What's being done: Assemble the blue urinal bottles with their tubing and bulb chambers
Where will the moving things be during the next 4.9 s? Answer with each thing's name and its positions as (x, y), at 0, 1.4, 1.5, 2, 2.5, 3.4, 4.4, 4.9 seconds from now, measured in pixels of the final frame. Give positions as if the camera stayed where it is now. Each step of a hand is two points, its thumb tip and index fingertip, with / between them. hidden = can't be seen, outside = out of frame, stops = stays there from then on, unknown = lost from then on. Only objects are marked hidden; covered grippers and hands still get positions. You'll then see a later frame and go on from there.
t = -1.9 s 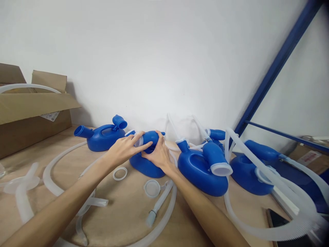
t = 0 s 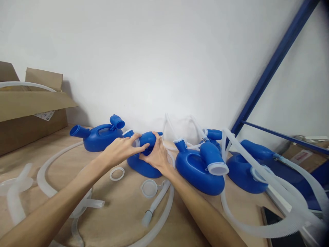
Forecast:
blue urinal bottle: (144, 165) (145, 165) (145, 165) (145, 165) (145, 165) (145, 164) (146, 160) (147, 157)
blue bulb chamber with white rim: (147, 141) (147, 140) (147, 141) (147, 141) (147, 141) (148, 141) (117, 124) (91, 101)
left hand: (127, 144)/(148, 144) (127, 144)/(147, 143) (127, 143)/(147, 143) (129, 144)/(147, 143) (129, 143)/(148, 142) (132, 144)/(149, 140) (112, 129)/(108, 114) (90, 99)/(68, 93)
right hand: (141, 153)/(153, 131) (142, 154)/(153, 130) (142, 154)/(153, 131) (142, 153)/(153, 131) (142, 153)/(154, 131) (142, 152)/(154, 131) (145, 150)/(148, 133) (89, 222)/(89, 189)

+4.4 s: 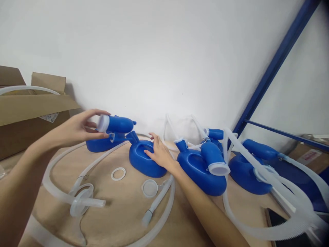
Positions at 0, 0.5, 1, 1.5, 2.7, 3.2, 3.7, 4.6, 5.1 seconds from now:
blue bulb chamber with white rim: (117, 125) (92, 103) (91, 103) (108, 114) hidden hidden hidden (128, 137) (144, 146)
white corrugated hose with cap: (47, 174) (47, 174) (56, 155) (125, 81) (145, 67) (92, 134) (63, 157) (171, 140) (185, 140)
left hand: (112, 130)/(109, 115) (91, 101)/(69, 96) (86, 102)/(72, 97) (104, 110)/(99, 105) unknown
right hand: (146, 151)/(148, 133) (90, 221)/(91, 188) (91, 180)/(90, 166) (154, 117)/(162, 115) (168, 119)/(181, 116) (161, 216)/(142, 190) (152, 184)/(150, 184) (164, 141)/(169, 148) (181, 124)/(185, 150)

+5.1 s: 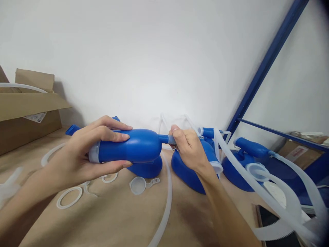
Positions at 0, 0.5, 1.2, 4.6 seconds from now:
blue bulb chamber with white rim: (131, 146) (134, 144) (128, 137) (89, 154)
white corrugated hose with cap: (177, 139) (179, 136) (176, 127) (104, 136)
left hand: (127, 158)/(128, 141) (132, 158)/(136, 143) (127, 148)/(120, 130) (99, 129)/(101, 130)
right hand: (171, 123)/(175, 150) (177, 120)/(171, 146) (165, 131)/(159, 118) (132, 132)/(130, 129)

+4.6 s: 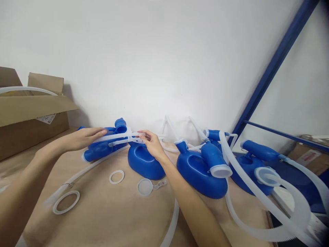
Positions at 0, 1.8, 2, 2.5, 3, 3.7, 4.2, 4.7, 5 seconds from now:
white corrugated hose with cap: (111, 138) (69, 140) (68, 153) (63, 152) (69, 144) (76, 139) (74, 147) (73, 141) (74, 138)
left hand: (108, 131)/(108, 132) (115, 137)/(115, 137) (129, 142)/(127, 135) (129, 141)/(127, 141) (124, 134)/(123, 138) (124, 130)/(127, 141) (126, 131)/(129, 145) (128, 131)/(130, 140) (126, 139)/(125, 144)
right hand: (139, 134)/(136, 131) (142, 152)/(143, 146) (142, 152)/(143, 146) (142, 152)/(143, 147) (143, 153)/(144, 146) (140, 156)/(143, 150) (142, 155)/(146, 154) (143, 154)/(147, 152) (144, 153)/(148, 152)

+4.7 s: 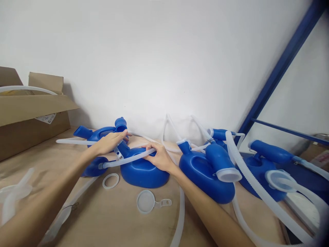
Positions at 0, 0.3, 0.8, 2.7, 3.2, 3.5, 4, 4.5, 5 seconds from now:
blue urinal bottle: (144, 170) (146, 170) (146, 169) (150, 168) (150, 167) (152, 167) (158, 170) (161, 169) (161, 169)
blue bulb chamber with white rim: (95, 167) (95, 167) (95, 167) (95, 167) (95, 167) (95, 167) (95, 174) (129, 166) (152, 151)
white corrugated hose with cap: (69, 141) (70, 139) (65, 137) (86, 132) (70, 128) (70, 110) (123, 113) (168, 123) (180, 117)
left hand: (127, 130)/(131, 139) (126, 139)/(126, 143) (131, 141)/(133, 138) unknown
right hand: (143, 155)/(148, 153) (145, 154)/(149, 152) (144, 154)/(148, 153) (149, 153)/(152, 149) (153, 149)/(152, 146) (148, 149)/(151, 142) (149, 149)/(151, 141) (171, 122)/(178, 121) (185, 117)/(192, 118)

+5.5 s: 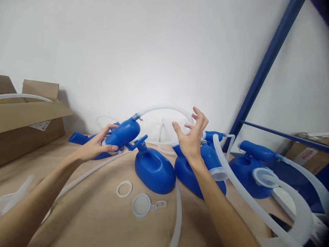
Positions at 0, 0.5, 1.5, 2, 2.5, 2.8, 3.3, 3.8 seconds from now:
blue urinal bottle: (155, 171) (155, 171) (147, 175) (151, 148) (137, 127) (126, 138) (89, 150) (88, 149)
blue bulb chamber with white rim: (123, 134) (125, 151) (138, 146) (145, 119) (141, 106) (126, 120) (107, 122) (86, 125)
white corrugated hose with cap: (167, 107) (174, 124) (177, 125) (172, 112) (162, 113) (146, 119) (120, 124) (120, 124)
blue urinal bottle with rimless bulb: (98, 145) (98, 145) (98, 145) (103, 146) (101, 146) (68, 140) (49, 133) (103, 161)
left hand: (121, 146)/(121, 129) (121, 160)/(122, 152) (140, 148)/(135, 138) (86, 130)/(73, 129) (90, 142)/(86, 135) (59, 131)/(54, 122) (44, 119)/(34, 106) (115, 147)/(112, 136)
right hand: (175, 122)/(191, 108) (164, 157)/(166, 147) (146, 169)/(151, 162) (152, 138)/(154, 130) (142, 114)/(147, 114) (128, 125)/(133, 125) (100, 141)/(100, 138) (141, 161)/(145, 139)

